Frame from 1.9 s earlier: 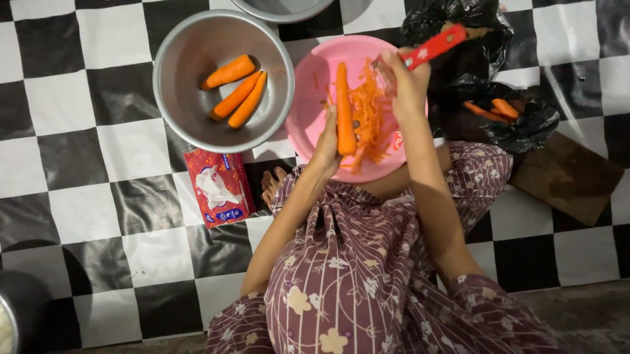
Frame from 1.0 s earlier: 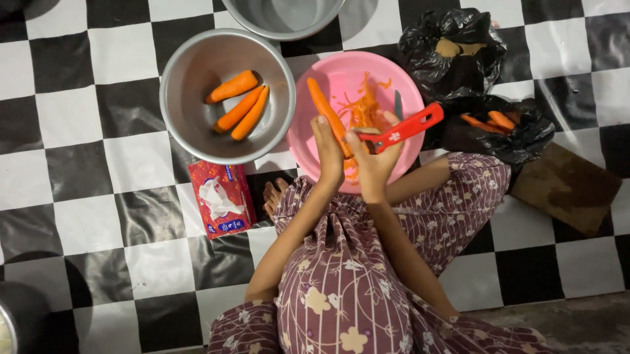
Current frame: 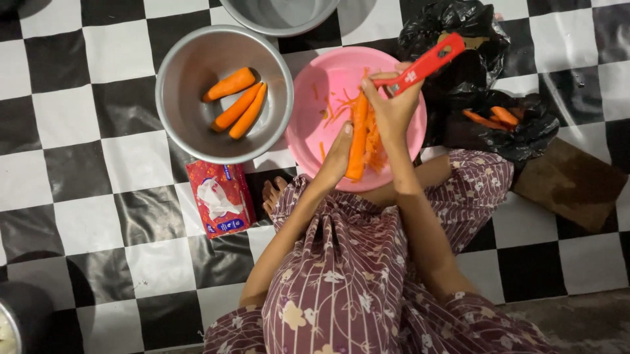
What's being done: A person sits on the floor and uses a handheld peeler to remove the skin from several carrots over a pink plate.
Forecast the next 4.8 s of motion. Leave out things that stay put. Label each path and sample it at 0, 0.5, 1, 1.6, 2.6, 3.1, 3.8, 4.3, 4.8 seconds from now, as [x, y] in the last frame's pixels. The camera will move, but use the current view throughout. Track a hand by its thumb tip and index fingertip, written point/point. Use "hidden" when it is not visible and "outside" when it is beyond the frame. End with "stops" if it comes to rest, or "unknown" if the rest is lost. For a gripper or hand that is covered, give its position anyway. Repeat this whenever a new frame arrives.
long orange carrot: [358, 136] [344, 119] [341, 118] [364, 136] [353, 126] [351, 131] [347, 122] [350, 134] [344, 128]
red-handled peeler: [415, 73] [423, 103] [393, 131] [424, 59] [401, 114] [429, 67] [397, 134] [427, 66] [394, 137]
left hand: [351, 123]/[352, 117] [336, 114]/[344, 112] [334, 122]/[344, 124] [353, 135]/[363, 151] [343, 126]/[350, 117] [340, 124]/[350, 114] [336, 121]/[348, 121] [339, 124]/[353, 132] [335, 121]/[337, 116]
right hand: [363, 81]/[397, 67] [371, 104]/[399, 96] [348, 142]/[377, 128] [379, 71]/[407, 60] [348, 122]/[378, 113] [379, 80]/[405, 69] [347, 140]/[377, 128] [379, 77]/[406, 67] [348, 151]/[376, 136]

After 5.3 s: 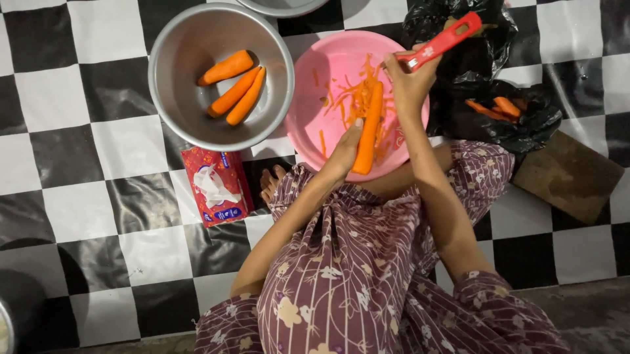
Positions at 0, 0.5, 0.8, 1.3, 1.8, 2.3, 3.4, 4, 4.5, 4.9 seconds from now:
long orange carrot: [370, 128] [349, 115] [359, 115] [366, 122] [361, 118] [384, 141] [363, 104] [374, 125] [354, 113] [366, 121]
red-handled peeler: [433, 48] [405, 134] [413, 119] [465, 65] [412, 143] [460, 65] [407, 132] [479, 26] [405, 142] [423, 96]
left hand: [361, 119]/[372, 123] [341, 110]/[350, 109] [353, 111]/[362, 111] [357, 119]/[374, 128] [353, 118]/[359, 120] [380, 132]/[385, 130] [360, 105]/[361, 103] [361, 123]/[377, 115] [347, 108]/[350, 110] [355, 114]/[363, 109]
right hand: [382, 60]/[413, 51] [353, 142]/[383, 129] [363, 122]/[393, 112] [414, 67]/[443, 62] [358, 149]/[390, 138] [409, 64]/[445, 58] [351, 142]/[383, 127] [423, 29]/[454, 23] [350, 152]/[382, 136] [362, 97]/[399, 89]

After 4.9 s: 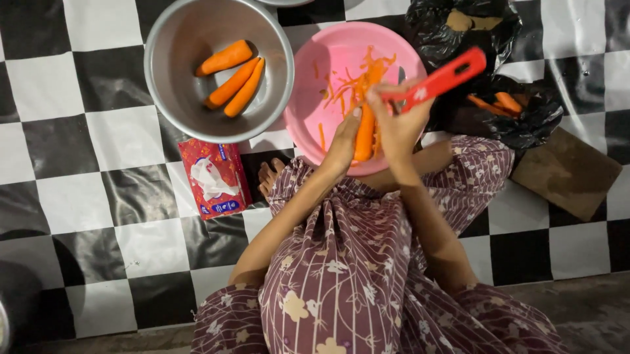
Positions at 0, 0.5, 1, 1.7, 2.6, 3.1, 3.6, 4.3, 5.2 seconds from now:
long orange carrot: [367, 116] [360, 105] [354, 105] [372, 122] [348, 104] [375, 120] [358, 111] [363, 113] [350, 112]
red-handled peeler: [426, 90] [467, 70] [408, 131] [431, 73] [401, 124] [444, 55] [436, 92] [416, 123] [405, 140]
left hand: [356, 108]/[364, 104] [353, 101]/[364, 83] [348, 103]/[351, 98] [365, 118]/[366, 103] [337, 104]/[353, 103] [366, 117]/[375, 109] [347, 108]/[367, 119] [356, 112]/[373, 123] [343, 112]/[365, 122]
right hand: [364, 91]/[402, 83] [412, 62]/[439, 61] [353, 138]/[385, 125] [379, 79]/[411, 65] [351, 134]/[380, 122] [388, 57]/[426, 50] [381, 96]/[409, 87] [360, 123]/[394, 113] [353, 150]/[385, 133]

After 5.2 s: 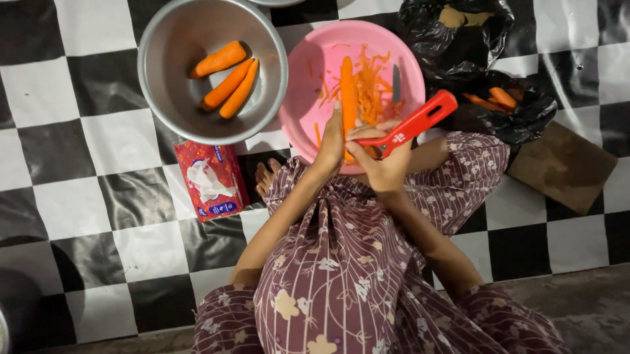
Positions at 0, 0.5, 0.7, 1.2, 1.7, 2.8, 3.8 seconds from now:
long orange carrot: [348, 106] [376, 126] [368, 119] [370, 130] [357, 113] [370, 120] [381, 117]
red-handled peeler: [404, 133] [451, 39] [468, 40] [438, 71] [441, 58] [442, 73] [472, 53]
left hand: [341, 106]/[364, 115] [366, 117]/[380, 142] [358, 112]/[377, 130] [371, 117]/[382, 125] [350, 109]/[361, 114] [361, 117]/[371, 119] [374, 132]/[362, 122]
right hand: [352, 144]/[383, 125] [397, 44]/[432, 31] [406, 44]/[440, 35] [376, 74]/[414, 63] [374, 68]/[407, 53] [387, 72]/[419, 62] [416, 55]/[450, 45]

